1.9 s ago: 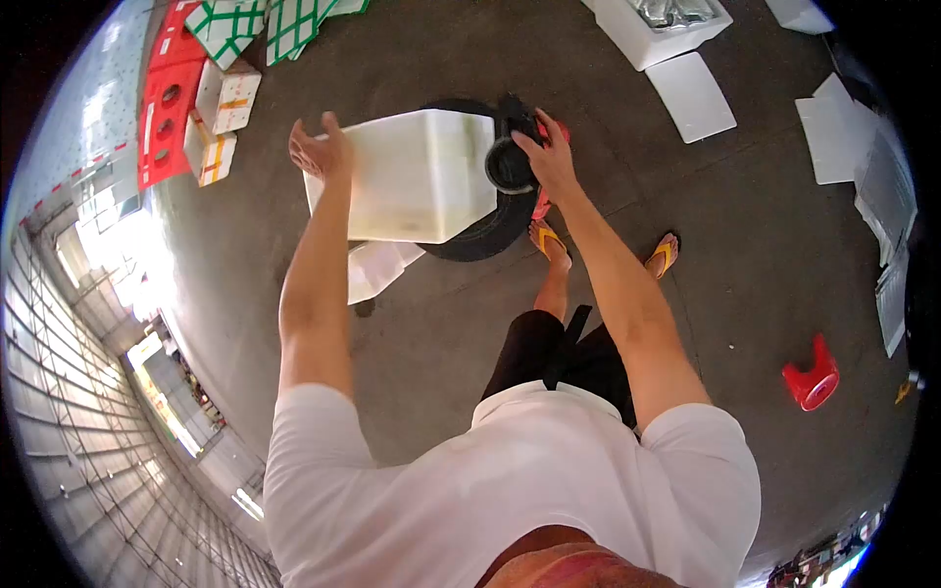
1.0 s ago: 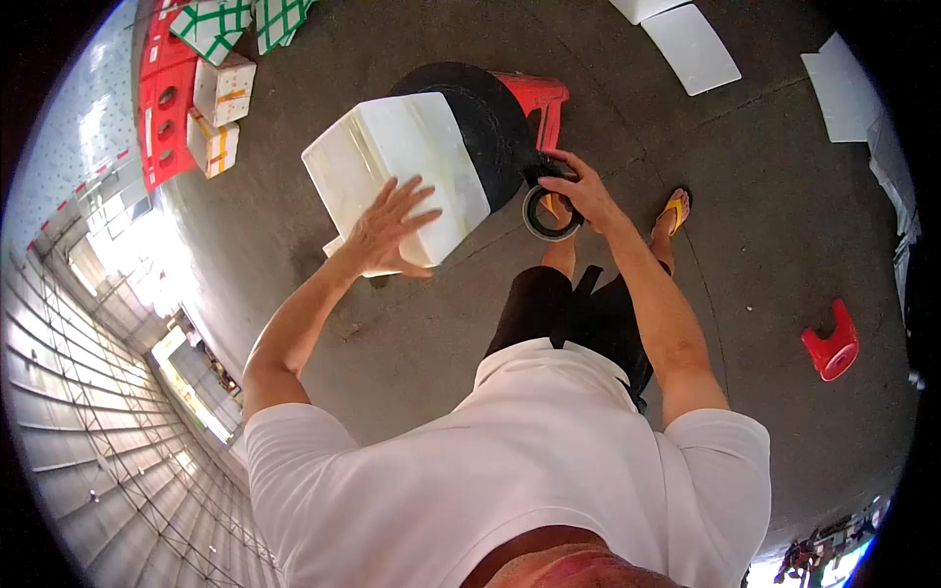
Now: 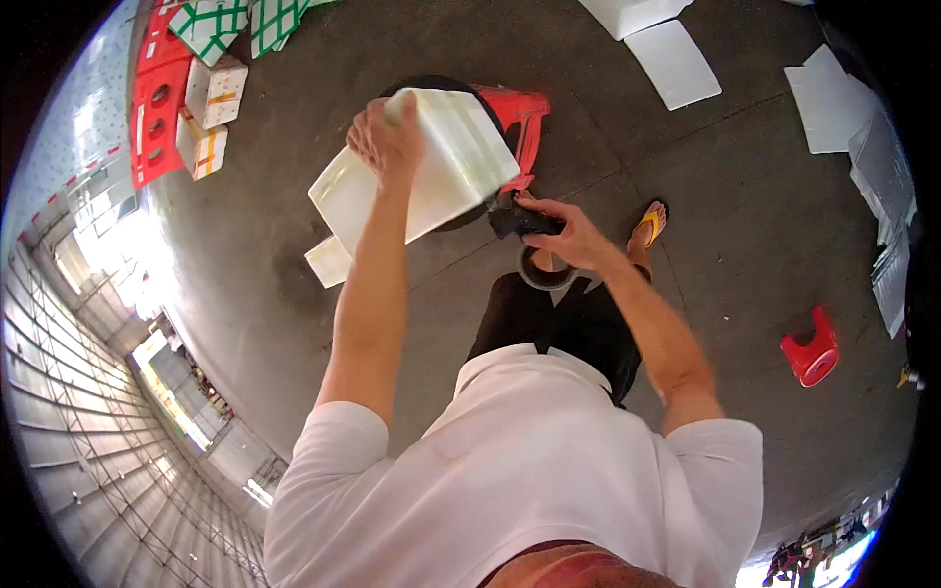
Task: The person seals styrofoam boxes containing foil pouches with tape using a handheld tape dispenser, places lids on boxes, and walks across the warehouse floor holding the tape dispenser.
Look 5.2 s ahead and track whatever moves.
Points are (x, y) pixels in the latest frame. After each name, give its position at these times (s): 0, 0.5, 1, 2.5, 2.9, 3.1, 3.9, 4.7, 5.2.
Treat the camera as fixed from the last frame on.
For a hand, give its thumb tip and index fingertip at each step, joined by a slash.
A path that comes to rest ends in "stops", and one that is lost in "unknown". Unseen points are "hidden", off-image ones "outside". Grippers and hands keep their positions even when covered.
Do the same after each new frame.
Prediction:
white taped styrofoam box: (418, 169) (392, 147) (368, 157) (401, 203) (402, 201) (402, 197) (416, 167) (380, 158) (377, 158)
black handheld tape dispenser: (532, 235) (497, 190) (415, 101) (491, 157) (547, 160) (529, 135) (530, 116) (503, 150) (513, 182)
tape roll with white core: (547, 265) (515, 214) (431, 116) (479, 183) (551, 182) (538, 149) (545, 127) (516, 165) (527, 197)
left hand: (420, 105)/(393, 99) (374, 73)/(346, 59) (398, 192)/(392, 149) (322, 147)/(300, 157) (460, 192)/(459, 172) (461, 192)/(462, 175) (451, 139)/(450, 103) (394, 99)/(386, 88) (356, 91)/(349, 88)
right hand: (523, 231)/(513, 197) (488, 183)/(478, 152) (406, 99)/(407, 79) (503, 157)/(527, 135) (547, 149)/(550, 130) (521, 133)/(513, 114) (524, 115)/(512, 99) (496, 144)/(491, 124) (504, 179)/(497, 161)

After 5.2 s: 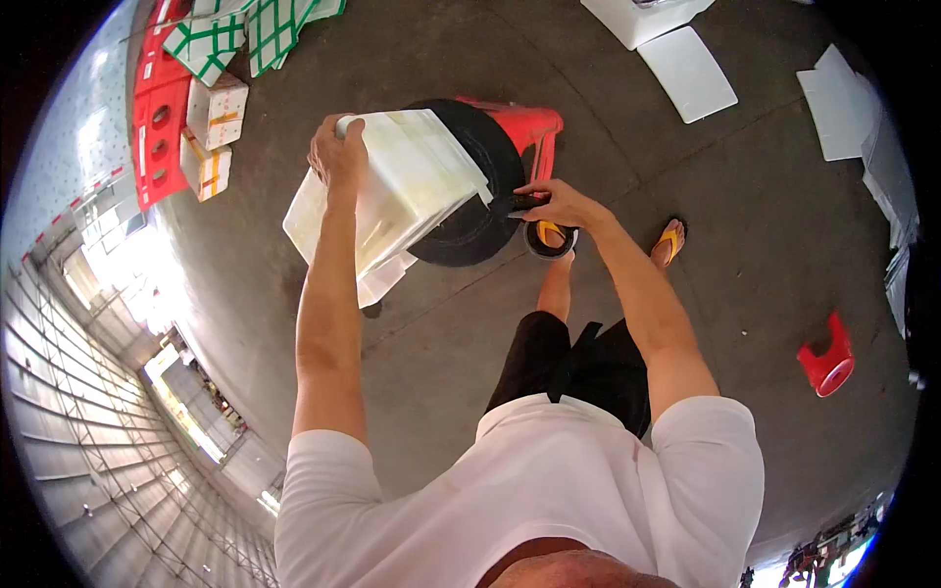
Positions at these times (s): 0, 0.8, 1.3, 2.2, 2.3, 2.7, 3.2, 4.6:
white taped styrofoam box: (387, 191) (379, 193) (379, 203) (379, 203) (379, 203) (378, 202) (372, 202) (408, 188)
black handheld tape dispenser: (537, 219) (577, 210) (508, 147) (491, 141) (491, 142) (470, 57) (440, 103) (492, 142)
tape roll with white core: (551, 235) (596, 223) (531, 154) (518, 146) (515, 149) (455, 71) (433, 120) (474, 139)
left hand: (358, 123)/(351, 119) (501, 172)/(486, 180) (489, 173)/(492, 188) (520, 178)/(519, 190) (519, 196)/(518, 208) (318, 216)/(295, 212) (313, 221)/(286, 220) (338, 255)/(349, 251)
right hand: (527, 217)/(518, 195) (566, 209)/(553, 188) (501, 142)/(491, 129) (483, 137)/(473, 123) (483, 139)/(474, 119) (466, 49)/(494, 49) (433, 102)/(460, 86) (466, 154)/(483, 146)

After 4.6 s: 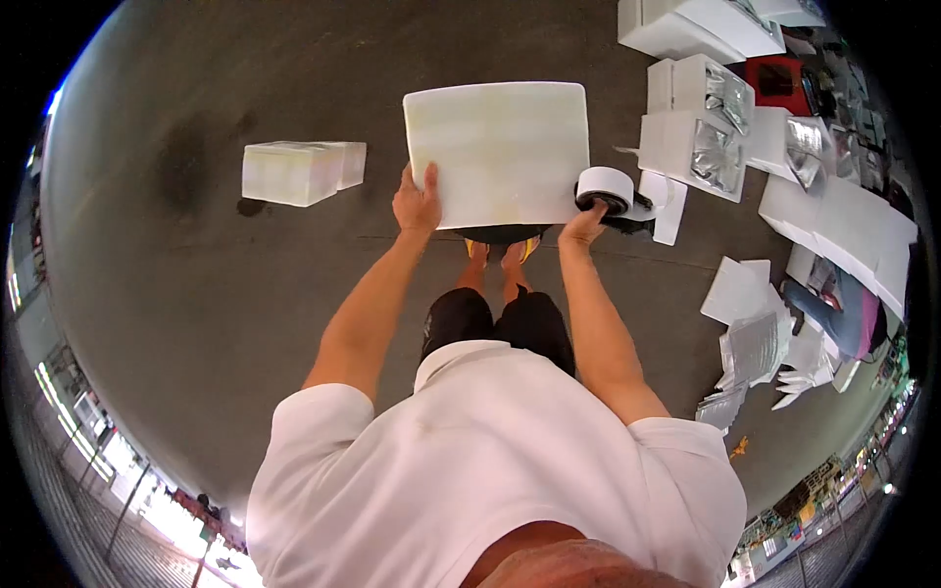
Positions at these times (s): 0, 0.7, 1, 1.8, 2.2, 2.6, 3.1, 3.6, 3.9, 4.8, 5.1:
white taped styrofoam box: (497, 154) (504, 146) (501, 162) (346, 309) (331, 307) (333, 271) (332, 250) stops
black handheld tape dispenser: (615, 203) (620, 164) (612, 194) (366, 299) (302, 286) (265, 271) (281, 271) (360, 276) (330, 325) (515, 483) (502, 497)
tape roll with white core: (604, 190) (612, 161) (601, 189) (362, 300) (300, 292) (268, 280) (281, 280) (359, 285) (331, 331) (450, 504) (402, 402)
left hand: (434, 165)/(416, 163) (426, 185)/(431, 187) (408, 190)/(412, 196) (282, 373)/(303, 367) (283, 351)/(300, 346) (323, 312)/(337, 304) (325, 283)/(335, 277) (304, 285)/(312, 285) (318, 325)/(329, 321) (448, 508)/(452, 494) (408, 404)/(397, 392)
right hand: (600, 196)/(596, 193) (600, 173)/(590, 160) (593, 205)/(591, 193) (363, 313)/(372, 298) (292, 302)/(313, 282) (267, 277)/(280, 271) (283, 276)/(287, 274) (357, 282)/(365, 276) (331, 333)/(351, 317) (514, 491)/(515, 482) (507, 498)/(499, 494)

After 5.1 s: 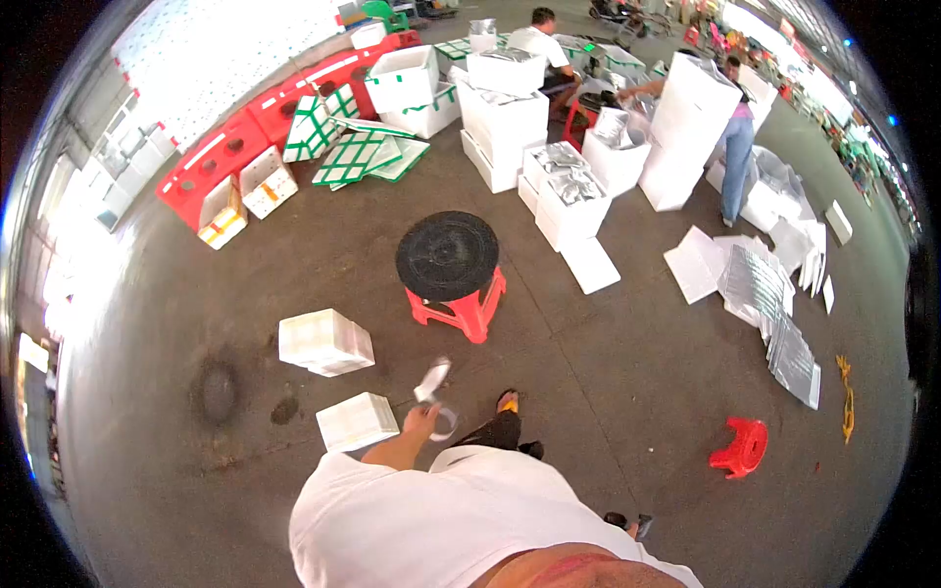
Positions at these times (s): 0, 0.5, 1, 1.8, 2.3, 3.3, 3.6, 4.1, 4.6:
black handheld tape dispenser: (629, 525) (674, 478) (656, 494) (841, 392) hidden hidden hidden (896, 308) (883, 304)
tape roll with white core: (438, 417) hidden hidden hidden hidden hidden hidden (902, 298) hidden
left hand: (442, 407)/(431, 415) (505, 379)/(501, 377) (691, 304)/(687, 307) (754, 308)/(753, 307) (851, 321)/(848, 322) (886, 341)/(884, 341) (889, 322)/(887, 322) (872, 310)/(870, 308) (867, 243)/(867, 244)
right hand: (634, 518)/(624, 526) (681, 475)/(676, 492) (667, 495)/(647, 502) (843, 397)/(839, 400) (827, 426)/(819, 426) (884, 412)/(879, 418) (886, 394)/(882, 398) (898, 311)/(897, 313) (884, 306)/(882, 308)

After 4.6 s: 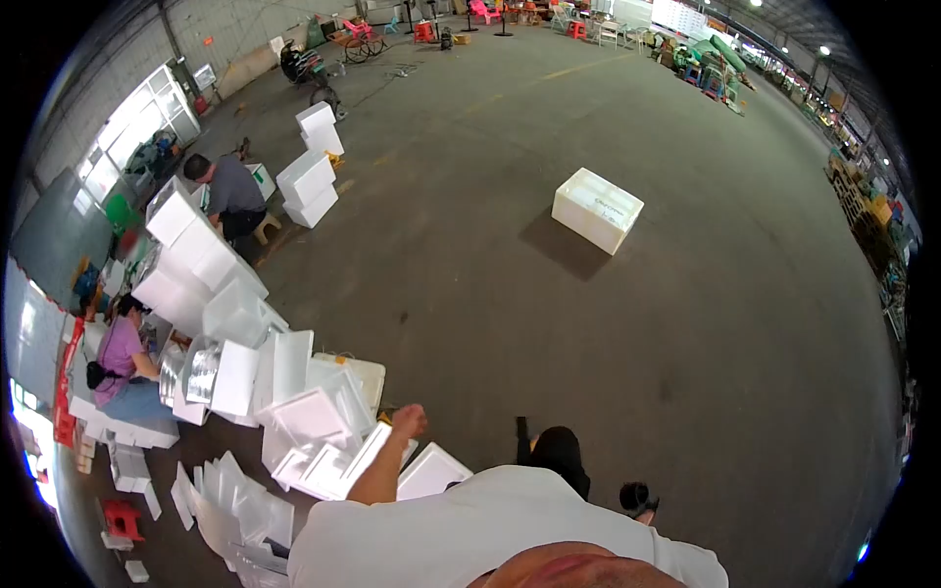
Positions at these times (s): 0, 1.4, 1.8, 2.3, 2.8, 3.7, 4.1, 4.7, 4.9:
black handheld tape dispenser: (638, 500) hidden (530, 66) (527, 83) (497, 46) (442, 41) (409, 42) (386, 41) (378, 42)
left hand: (420, 410)/(423, 412) (475, 114)/(476, 119) (467, 127)/(466, 130) (442, 68)/(444, 71) (449, 71)/(450, 71) (400, 60)/(401, 61) (412, 60)/(412, 62) (377, 65)/(378, 66) (347, 60)/(348, 62)
right hand: (637, 510)/(626, 516) (580, 141)/(575, 150) (529, 63)/(528, 67) (531, 80)/(529, 85) (503, 45)/(502, 46) (443, 37)/(443, 40) (410, 40)/(412, 43) (385, 40)/(386, 42) (383, 42)/(384, 43)

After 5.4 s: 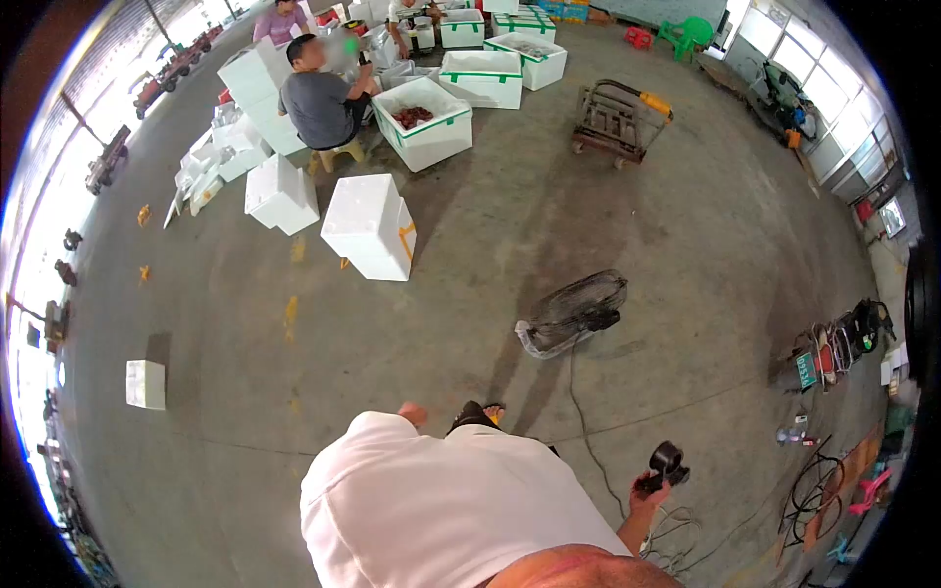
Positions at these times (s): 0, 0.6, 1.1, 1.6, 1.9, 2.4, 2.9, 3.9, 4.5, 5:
black handheld tape dispenser: (666, 466) (617, 494) (633, 446) (562, 294) (474, 205) (259, 204) (228, 231) (159, 210) (143, 194) (146, 167)
left hand: (423, 421)/(421, 419) (461, 374)/(464, 380) (412, 367)/(419, 371) (376, 232)/(380, 237) (319, 361)/(323, 362) (236, 355)/(238, 357) (155, 337)/(158, 337) (103, 237)/(104, 239) (115, 238)/(116, 238) (119, 191)/(119, 193)
right hand: (664, 479)/(655, 475) (620, 500)/(607, 504) (635, 456)/(623, 456) (569, 305)/(559, 312) (483, 206)/(479, 215) (265, 196)/(266, 204) (228, 223)/(233, 231) (158, 205)/(161, 210) (143, 190)/(144, 193) (147, 164)/(147, 167)

